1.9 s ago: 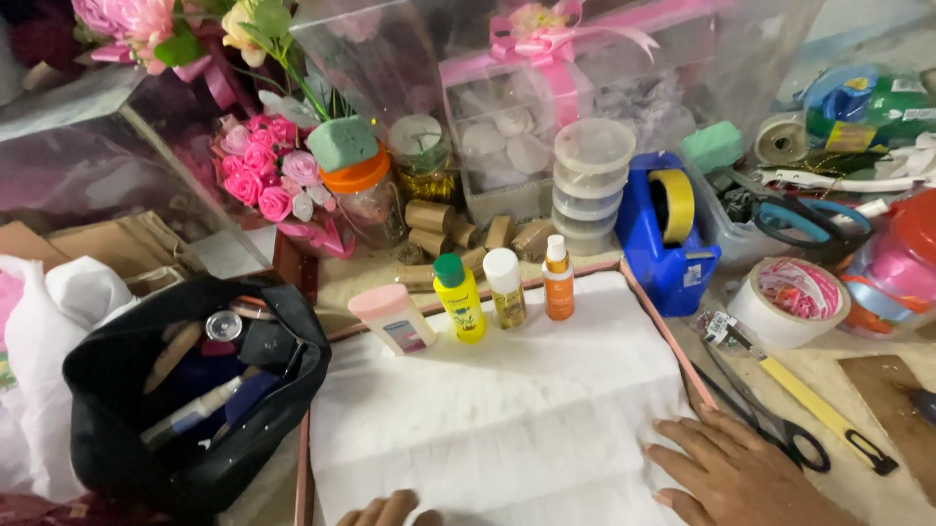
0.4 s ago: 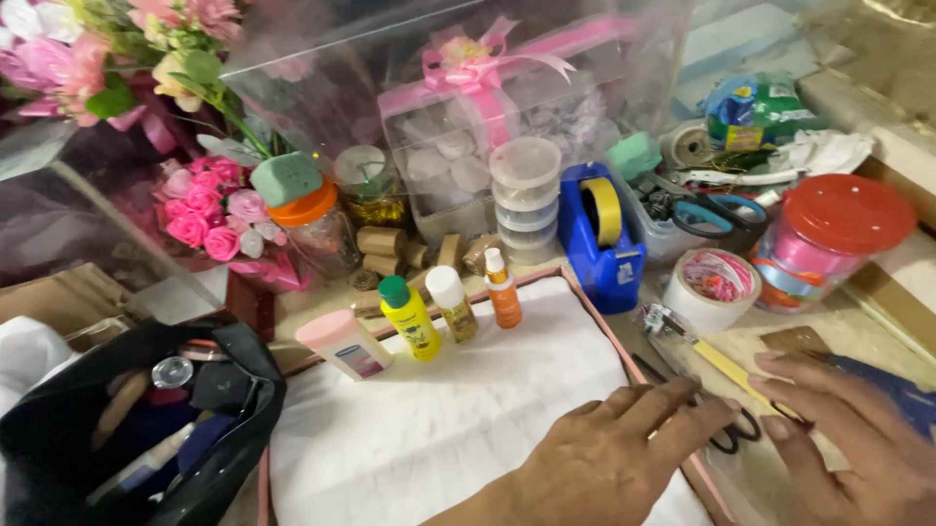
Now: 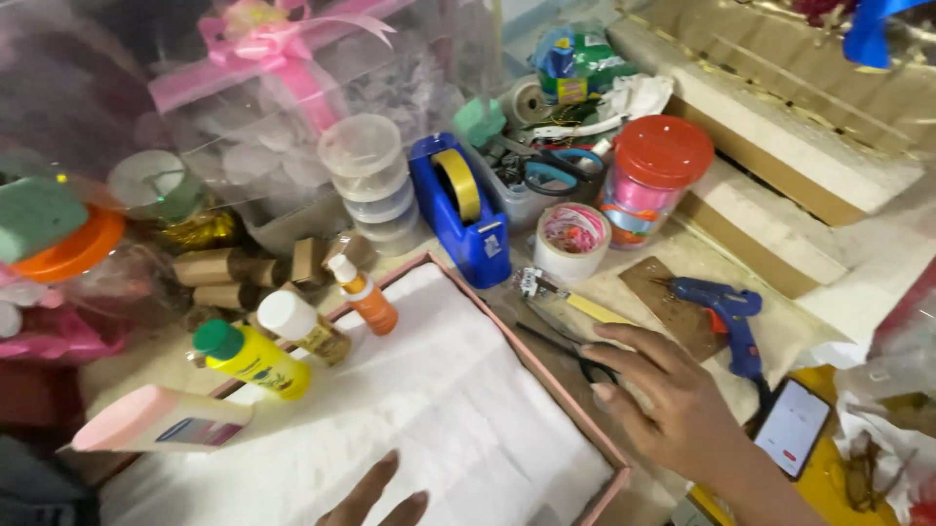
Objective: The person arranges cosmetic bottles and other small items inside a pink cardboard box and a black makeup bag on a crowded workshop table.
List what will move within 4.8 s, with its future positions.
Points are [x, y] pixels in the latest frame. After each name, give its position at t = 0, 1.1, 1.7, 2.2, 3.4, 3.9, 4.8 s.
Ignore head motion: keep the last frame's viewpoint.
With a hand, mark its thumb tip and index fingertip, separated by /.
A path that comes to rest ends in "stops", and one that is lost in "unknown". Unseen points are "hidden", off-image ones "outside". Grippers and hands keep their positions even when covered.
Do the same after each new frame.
right hand: [601, 387]/[583, 351] [595, 362]/[583, 339] [592, 369]/[566, 336] [584, 352]/[566, 316] [306, 253]/[330, 293] [301, 262]/[334, 293] [321, 246]/[309, 277]

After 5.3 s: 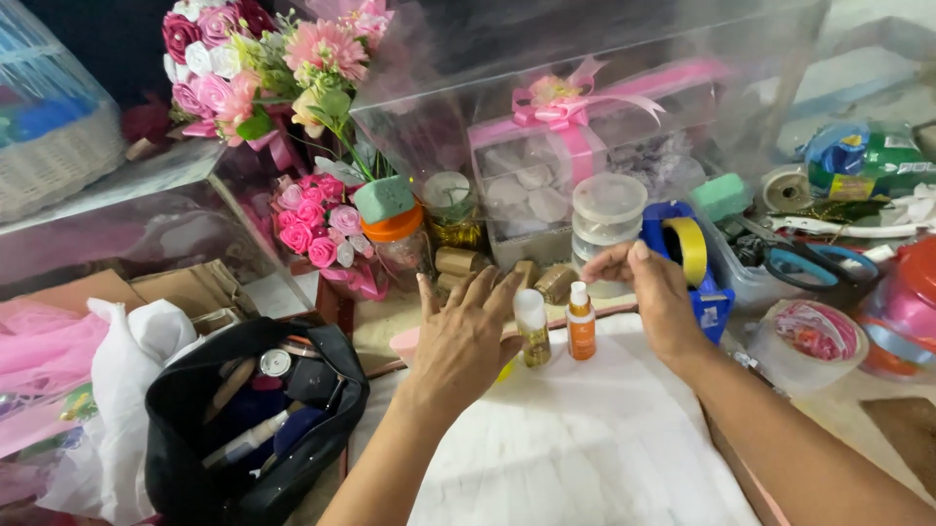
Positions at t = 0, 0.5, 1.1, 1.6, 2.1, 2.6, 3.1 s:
left hand: [518, 342]/[518, 270] [584, 394]/[605, 370] [591, 482]/[599, 447] outside/[639, 472] [612, 521]/[636, 481] [621, 506]/[648, 487] [613, 522]/[633, 476]
right hand: [637, 241]/[589, 263] [676, 478]/[690, 487] [683, 484]/[664, 487] [811, 426]/[796, 381] [696, 525]/[669, 484] [691, 493]/[676, 479] [702, 518]/[669, 479]

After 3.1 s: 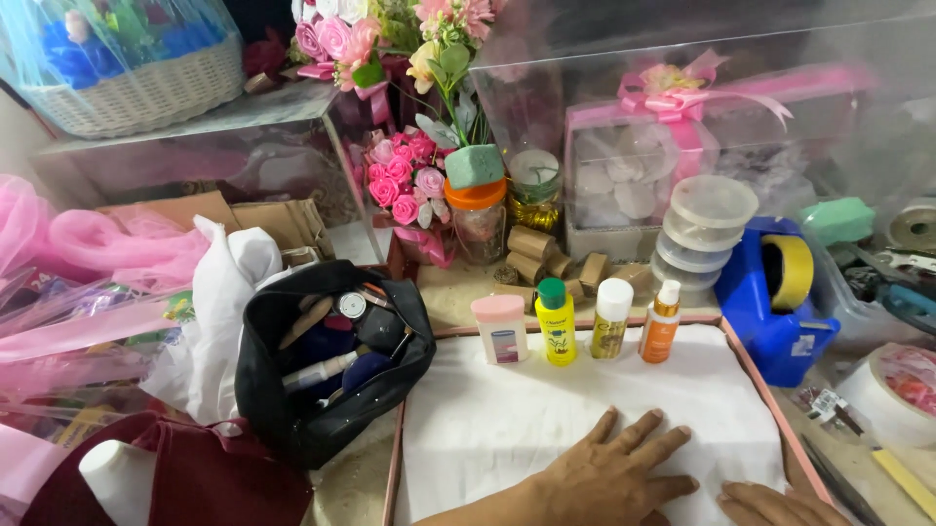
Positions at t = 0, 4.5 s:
small clear spray bottle with white cap: [320, 371] [334, 330]
left hand: [666, 523]/[692, 484] [334, 349]/[324, 332]

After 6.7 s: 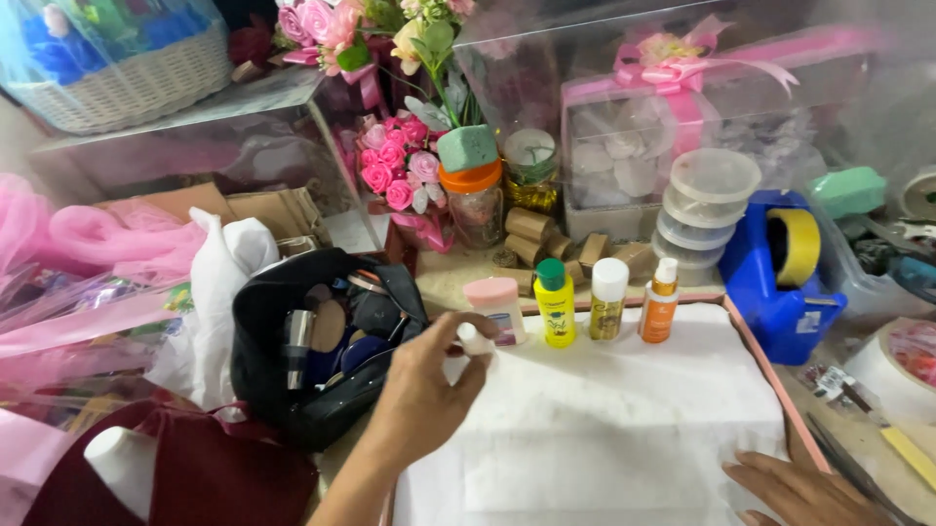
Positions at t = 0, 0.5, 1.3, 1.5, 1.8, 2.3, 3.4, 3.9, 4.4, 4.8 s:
small clear spray bottle with white cap: [472, 343] [330, 317] [332, 338] [332, 338] [332, 338] [332, 338] [332, 338] hidden hidden hidden
left hand: [476, 360]/[490, 335] [328, 332]/[321, 313] [541, 442]/[539, 384] [543, 439]/[541, 383] [567, 353]/[567, 300] [632, 368]/[610, 352] [626, 404]/[609, 356] [618, 388]/[610, 359] [617, 390]/[608, 361] [609, 394]/[605, 360]

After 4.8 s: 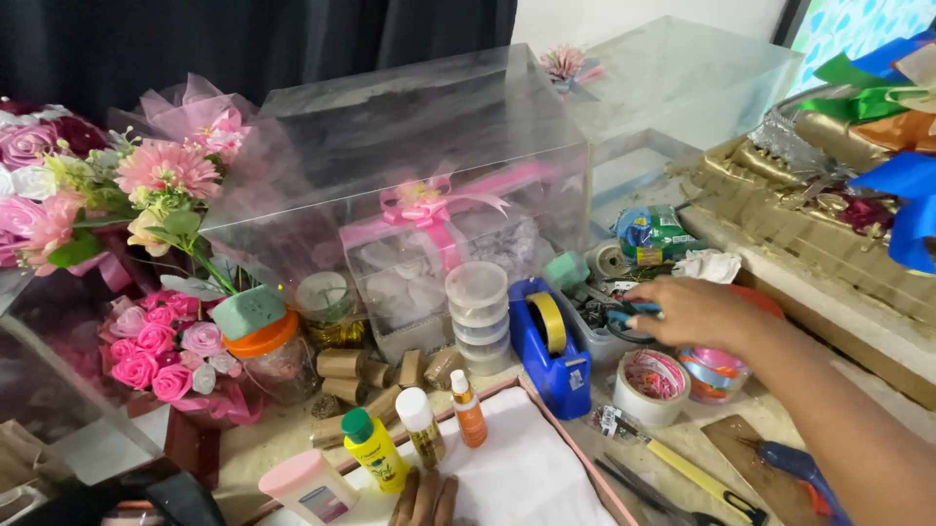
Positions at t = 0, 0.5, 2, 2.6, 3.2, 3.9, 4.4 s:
left hand: [467, 511]/[453, 476] outside/[456, 479] [462, 506]/[455, 477] [458, 506]/[453, 478] [474, 518]/[451, 478] outside/[454, 479] outside/[452, 479]
right hand: [631, 325]/[626, 294] [652, 318]/[638, 311] [669, 255]/[657, 224] [673, 238]/[685, 222] [642, 271]/[639, 248] [671, 407]/[663, 401] [686, 389]/[682, 384]

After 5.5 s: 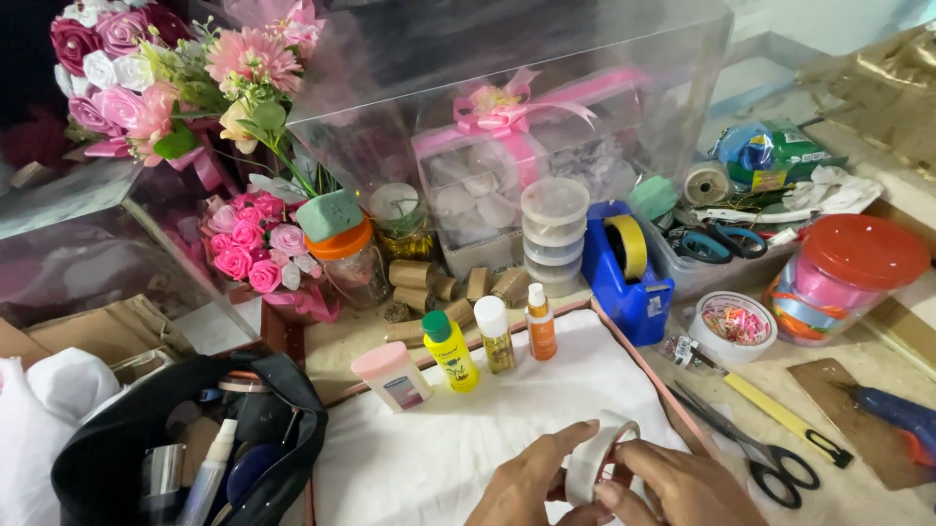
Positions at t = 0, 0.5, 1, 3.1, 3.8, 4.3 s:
white double-sided tape roll: [600, 459] [609, 462] [611, 488] [636, 486] [623, 494] [591, 512]
left hand: [601, 502]/[595, 423] [601, 509]/[587, 417] [595, 517]/[592, 429] outside/[612, 454] [593, 499]/[585, 463] [573, 484]/[578, 472]
right hand: [605, 488]/[612, 472] [649, 462]/[656, 497] [660, 467]/[660, 503] unknown

